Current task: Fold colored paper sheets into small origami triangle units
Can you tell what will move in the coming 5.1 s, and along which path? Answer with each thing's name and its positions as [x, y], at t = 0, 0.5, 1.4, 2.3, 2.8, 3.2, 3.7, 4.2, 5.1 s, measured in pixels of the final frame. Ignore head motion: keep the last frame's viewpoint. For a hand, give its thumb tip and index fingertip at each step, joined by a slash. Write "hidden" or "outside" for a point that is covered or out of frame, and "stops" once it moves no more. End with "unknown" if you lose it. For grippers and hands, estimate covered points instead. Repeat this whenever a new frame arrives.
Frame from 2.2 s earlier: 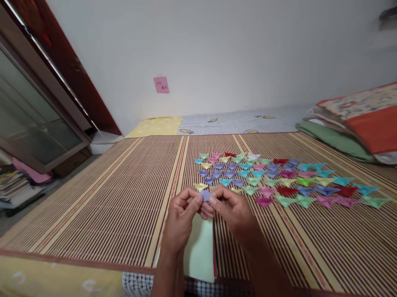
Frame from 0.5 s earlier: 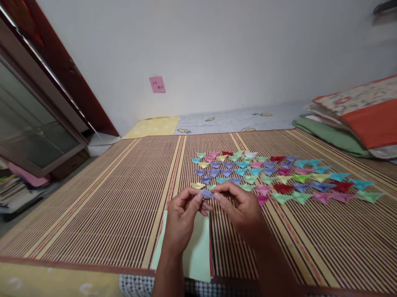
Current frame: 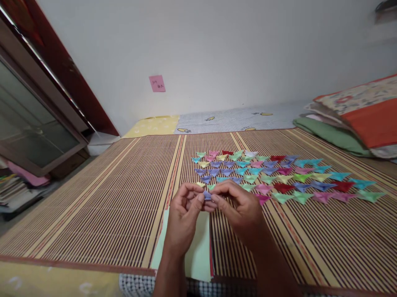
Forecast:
purple origami triangle: [208, 196] [211, 202] [209, 200] [208, 196] [211, 197] [212, 195] [214, 195] [219, 197] [223, 216]
left hand: [206, 193]/[204, 193] [214, 197]/[210, 200] [207, 193]/[207, 197] [210, 195]/[207, 196] [212, 197]/[210, 199] [211, 196]/[213, 197] [213, 195]/[214, 196] [220, 202]/[226, 204] [229, 209]/[227, 201]
right hand: [215, 195]/[212, 199] [215, 195]/[213, 202] [220, 192]/[219, 199] [217, 191]/[216, 194] [223, 189]/[221, 190] [217, 195]/[214, 192] [222, 192]/[217, 192] [231, 192]/[226, 190] [223, 202]/[219, 203]

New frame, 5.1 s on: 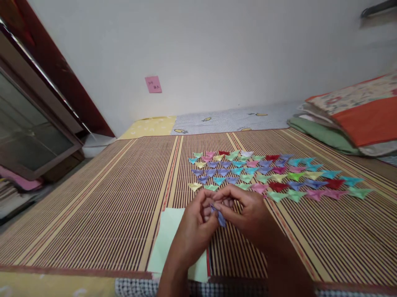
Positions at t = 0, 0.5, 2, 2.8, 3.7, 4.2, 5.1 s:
purple origami triangle: [219, 216] [207, 200] [206, 202] [206, 201] [214, 201] [213, 199] [212, 202]
left hand: [225, 209]/[223, 201] [203, 193]/[208, 194] [206, 199]/[205, 204] [206, 201]/[212, 204] [211, 201]/[219, 202] [207, 193]/[206, 197] [206, 195]/[204, 199]
right hand: [218, 202]/[215, 203] [216, 200]/[215, 206] [218, 194]/[216, 202] [217, 196]/[218, 201] [221, 195]/[219, 201] [222, 194]/[223, 201] [223, 201]/[221, 208]

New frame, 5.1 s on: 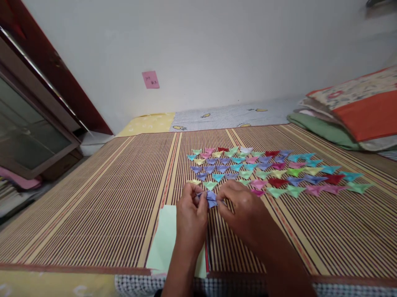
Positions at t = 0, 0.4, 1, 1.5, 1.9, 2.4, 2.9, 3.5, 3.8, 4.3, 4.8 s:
purple origami triangle: [211, 199] [211, 198] [212, 202] [213, 207] [213, 207] [211, 205] [213, 209] [214, 205] [212, 204] [213, 200] [255, 187]
left hand: [205, 192]/[203, 196] [203, 191]/[202, 196] [210, 194]/[207, 199] [212, 195]/[208, 201] [207, 193]/[205, 193] [208, 195]/[209, 200] [212, 201]/[216, 207] [213, 198]/[211, 197] [212, 206]/[216, 199] [210, 197]/[209, 195] [173, 181]/[174, 183]
right hand: [222, 198]/[220, 205] [216, 202]/[219, 206] [219, 197]/[223, 206] [215, 201]/[218, 211] [219, 200]/[220, 209] [213, 200]/[215, 209] [215, 201]/[217, 210] [217, 197]/[218, 209] [216, 199]/[216, 206] [218, 196]/[219, 203] [268, 185]/[265, 190]

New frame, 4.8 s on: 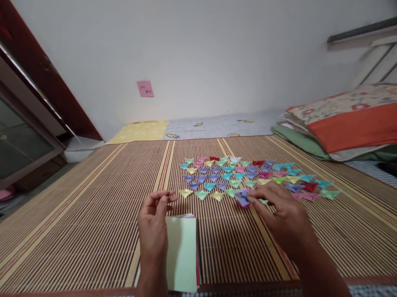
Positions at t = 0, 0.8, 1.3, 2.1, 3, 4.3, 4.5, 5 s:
purple origami triangle: [243, 197] [229, 205] stops
light green paper sheet: [177, 250] [177, 250] [177, 250] [177, 250] [177, 250] [177, 250] [177, 250] [170, 244]
left hand: [166, 193]/[166, 194] [173, 194]/[174, 196] [174, 193]/[175, 195] [174, 193]/[174, 196] [174, 193]/[175, 196] [129, 198]/[128, 198] [122, 201]/[119, 201] [123, 201]/[121, 201]
right hand: [253, 196]/[251, 200] [231, 200]/[230, 204] [232, 199]/[231, 202] [252, 200]/[248, 204] [253, 198]/[249, 203] [207, 214]/[203, 214] [176, 287]/[172, 254] [169, 283]/[169, 277]

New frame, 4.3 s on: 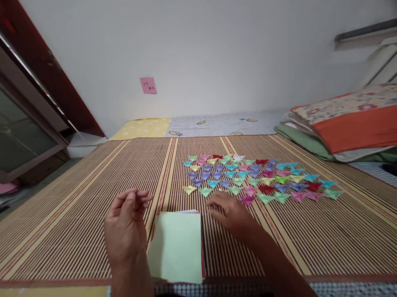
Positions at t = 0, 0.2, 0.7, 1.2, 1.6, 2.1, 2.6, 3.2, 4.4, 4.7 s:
light green paper sheet: [177, 245] [177, 245] [176, 238] [190, 222] [192, 182] [201, 197] [208, 194] [207, 194] [203, 194] [204, 195]
left hand: [137, 192]/[136, 192] [130, 195]/[127, 194] [132, 195]/[129, 194] [143, 193]/[140, 192] [173, 186]/[184, 185] [188, 191]/[191, 188] [202, 198]/[200, 188] [190, 191]/[194, 187] stops
right hand: [211, 209]/[208, 210] [182, 278]/[178, 247] [175, 274]/[174, 269] [198, 220]/[202, 227] [203, 200]/[200, 205] [213, 189]/[210, 186] [220, 184]/[216, 185] [221, 184]/[227, 193] [217, 187]/[219, 194] [218, 187]/[218, 192]

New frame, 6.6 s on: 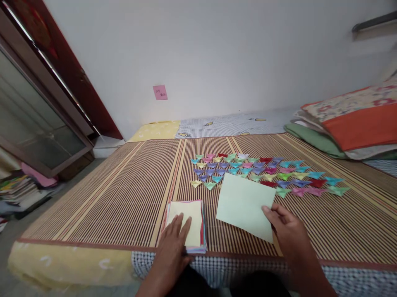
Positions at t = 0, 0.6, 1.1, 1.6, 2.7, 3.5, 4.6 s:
light green paper sheet: [246, 205] [252, 222] [248, 229] [248, 229] [243, 231] [209, 229] [201, 244]
stack of colored paper: [187, 224] [187, 224] [188, 223] [187, 225] [187, 224] [168, 218] [184, 226]
left hand: [186, 258]/[192, 219] [190, 247]/[190, 219] [186, 231]/[189, 216] [192, 251]/[191, 220] [189, 233]/[193, 225] [162, 221]/[159, 238] [183, 241]/[187, 223]
right hand: [261, 206]/[263, 207] [267, 223]/[267, 221] [263, 228]/[266, 232] [263, 228]/[267, 233] [259, 228]/[265, 237] [222, 221]/[224, 227] [205, 224]/[196, 218]

